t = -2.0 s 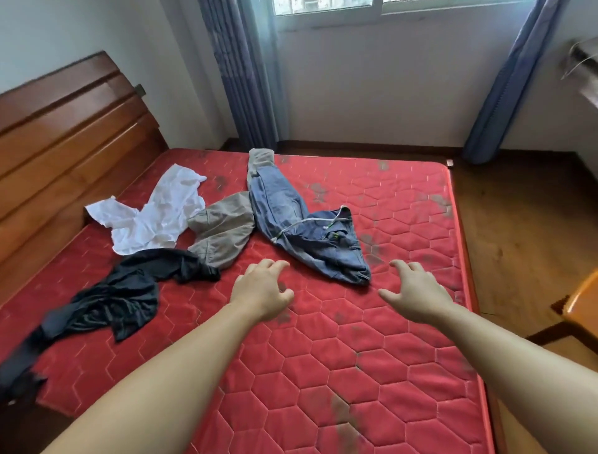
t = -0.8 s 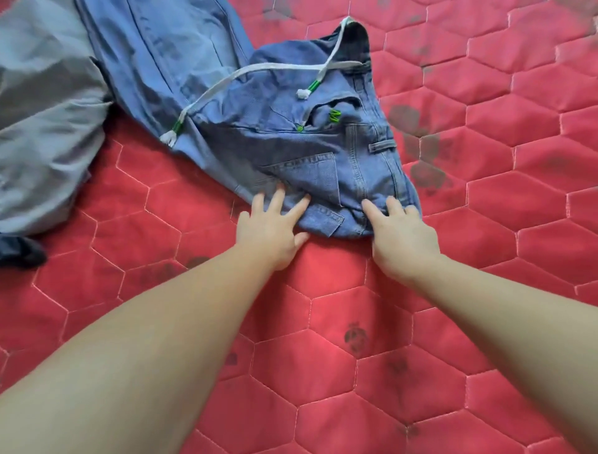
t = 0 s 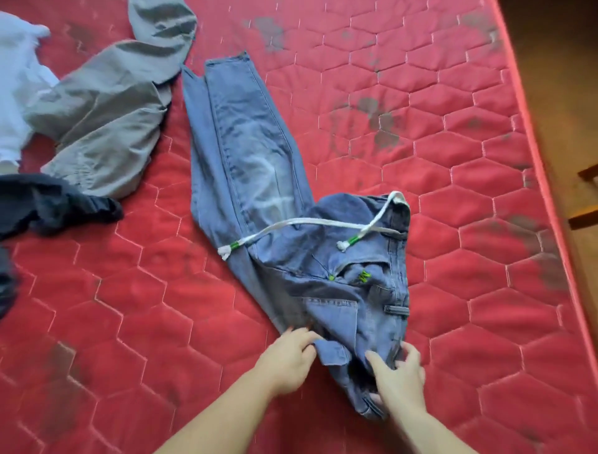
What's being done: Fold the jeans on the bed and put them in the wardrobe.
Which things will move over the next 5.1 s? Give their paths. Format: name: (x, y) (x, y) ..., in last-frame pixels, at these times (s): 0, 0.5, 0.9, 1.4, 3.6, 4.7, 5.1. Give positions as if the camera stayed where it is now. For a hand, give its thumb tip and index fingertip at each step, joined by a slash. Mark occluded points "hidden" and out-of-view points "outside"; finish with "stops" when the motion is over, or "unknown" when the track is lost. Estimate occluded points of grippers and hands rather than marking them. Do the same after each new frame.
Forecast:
blue jeans with white drawstring: (285, 248) (333, 329) (439, 403) hidden (409, 225) (369, 146) (359, 178)
left hand: (312, 342)/(324, 339) (398, 382)/(398, 412) outside unknown
right hand: (361, 355)/(388, 344) (447, 394)/(449, 387) outside unknown

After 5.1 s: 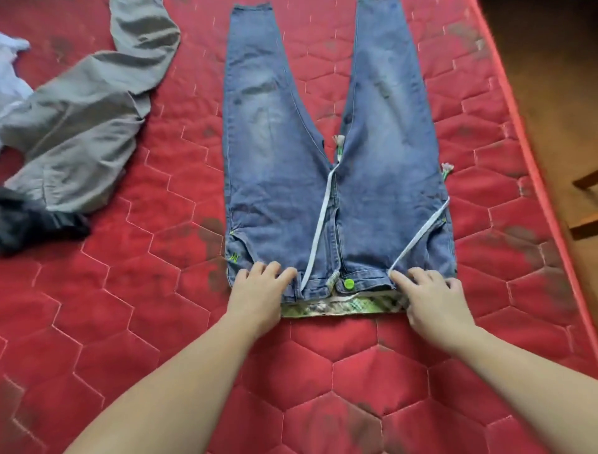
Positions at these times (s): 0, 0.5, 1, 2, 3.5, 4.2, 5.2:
blue jeans with white drawstring: (344, 187) (345, 258) (345, 271) (333, 290) (332, 264) (332, 304) (309, 271)
left hand: (273, 296)/(291, 267) (287, 406)/(280, 386) (313, 339)/(312, 346) (311, 293)/(317, 300) (272, 334)/(288, 346) (256, 374)/(267, 375) (242, 217)/(239, 196)
right hand: (411, 302)/(391, 272) (380, 405)/(403, 397) (411, 261)/(405, 268) (309, 234)/(316, 250) (291, 356)/(297, 348) (287, 420)/(301, 426) (277, 162)/(277, 159)

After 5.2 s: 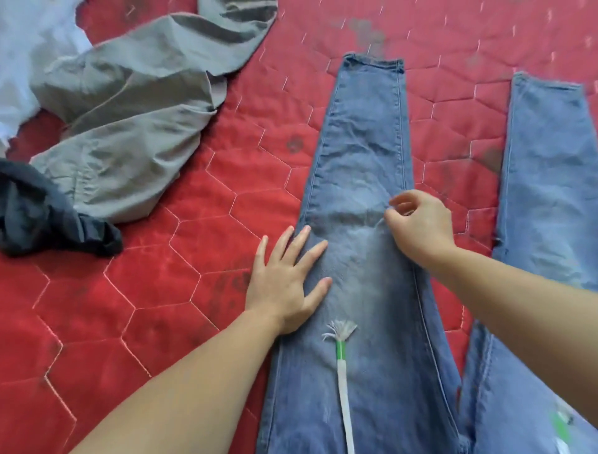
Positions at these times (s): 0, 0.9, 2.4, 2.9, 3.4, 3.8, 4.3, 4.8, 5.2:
blue jeans with white drawstring: (411, 384) (416, 399) (450, 436) (451, 432) (449, 436) (440, 428) (440, 428) (458, 416) (466, 419)
left hand: (326, 275)/(321, 239) (319, 275)/(313, 247) outside outside outside outside (506, 359)/(501, 316) (525, 314)/(516, 272) (519, 313)/(511, 271)
right hand: (390, 209)/(386, 202) (358, 251)/(369, 253) outside outside outside outside (555, 367)/(574, 332) outside (594, 211)/outside

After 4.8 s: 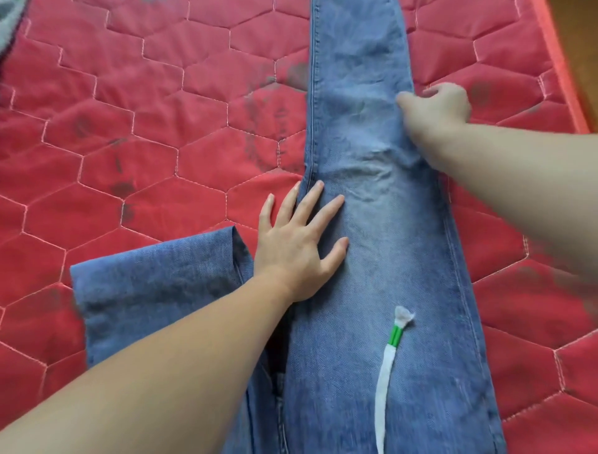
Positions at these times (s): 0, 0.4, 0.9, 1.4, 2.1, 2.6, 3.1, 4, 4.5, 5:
blue jeans with white drawstring: (313, 356) (310, 359) (302, 396) (301, 447) (294, 426) outside outside (274, 446) (280, 423) outside
left hand: (344, 237)/(338, 194) (341, 237)/(336, 195) (319, 291)/(318, 251) (339, 358)/(347, 364) outside outside outside outside (401, 434)/(395, 355) (384, 452)/(388, 405)
right hand: (402, 96)/(416, 100) (373, 105)/(386, 116) (389, 252)/(390, 265) outside outside outside outside outside (410, 282)/(411, 218) (400, 343)/(410, 349)

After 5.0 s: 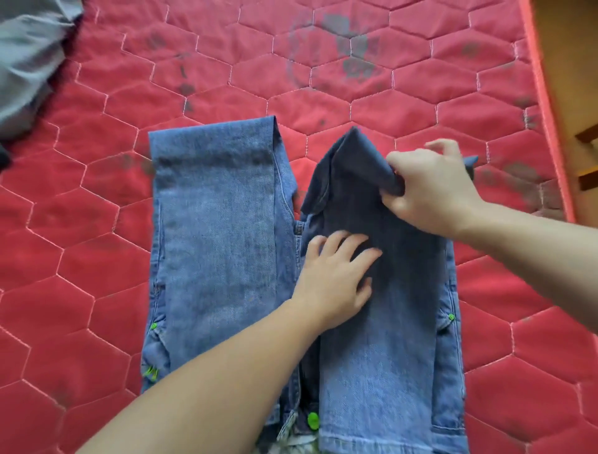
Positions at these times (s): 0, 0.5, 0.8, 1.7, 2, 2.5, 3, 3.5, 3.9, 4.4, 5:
blue jeans with white drawstring: (294, 276) (285, 290) (289, 295) (293, 277) (294, 290) (280, 267) (269, 319) (299, 317) (296, 349) (303, 343) (303, 329)
left hand: (370, 278)/(376, 247) (328, 291)/(331, 297) (334, 324)/(325, 319) (366, 304)/(364, 241) (259, 251)/(262, 210) (242, 250)/(235, 213) (151, 201)/(168, 215) (171, 320)/(164, 308) (178, 324)/(141, 272) (248, 308)/(234, 254) (272, 370)/(272, 322)
right hand: (391, 189)/(397, 184) (364, 326)/(369, 324) (341, 332)/(369, 313) (379, 265)/(385, 231) (287, 182)/(308, 174) (232, 124)/(238, 118) (232, 253)/(233, 253) (270, 352)/(269, 351) (247, 284)/(256, 240) (250, 290)/(261, 236) (283, 382)/(286, 324)

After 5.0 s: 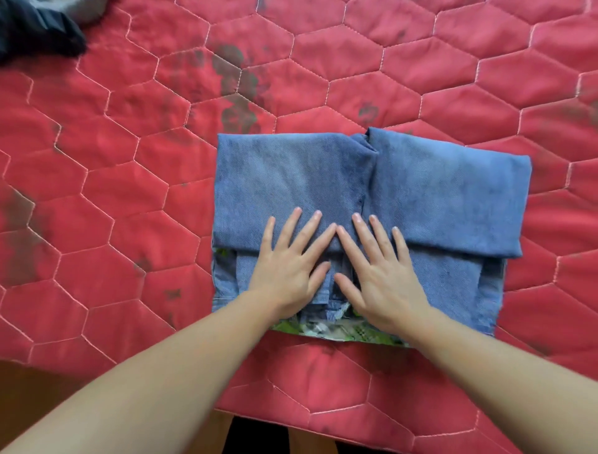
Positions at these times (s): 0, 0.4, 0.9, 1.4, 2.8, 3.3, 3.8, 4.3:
blue jeans with white drawstring: (360, 234) (362, 235) (366, 218) (371, 186) (359, 193) (365, 195) (456, 139) (466, 187)
left hand: (328, 263)/(330, 226) (307, 333)/(338, 269) (290, 252)/(303, 236) (311, 147)/(303, 149) (278, 193)/(245, 160) (249, 195)/(257, 188) (552, 165)/(499, 129) (514, 237)/(503, 190)
right hand: (337, 275)/(342, 230) (388, 359)/(372, 294) (425, 263)/(433, 260) (427, 153)/(430, 156) (339, 220)/(352, 183) (324, 203)/(347, 174) (491, 144)/(457, 140) (551, 177)/(511, 200)

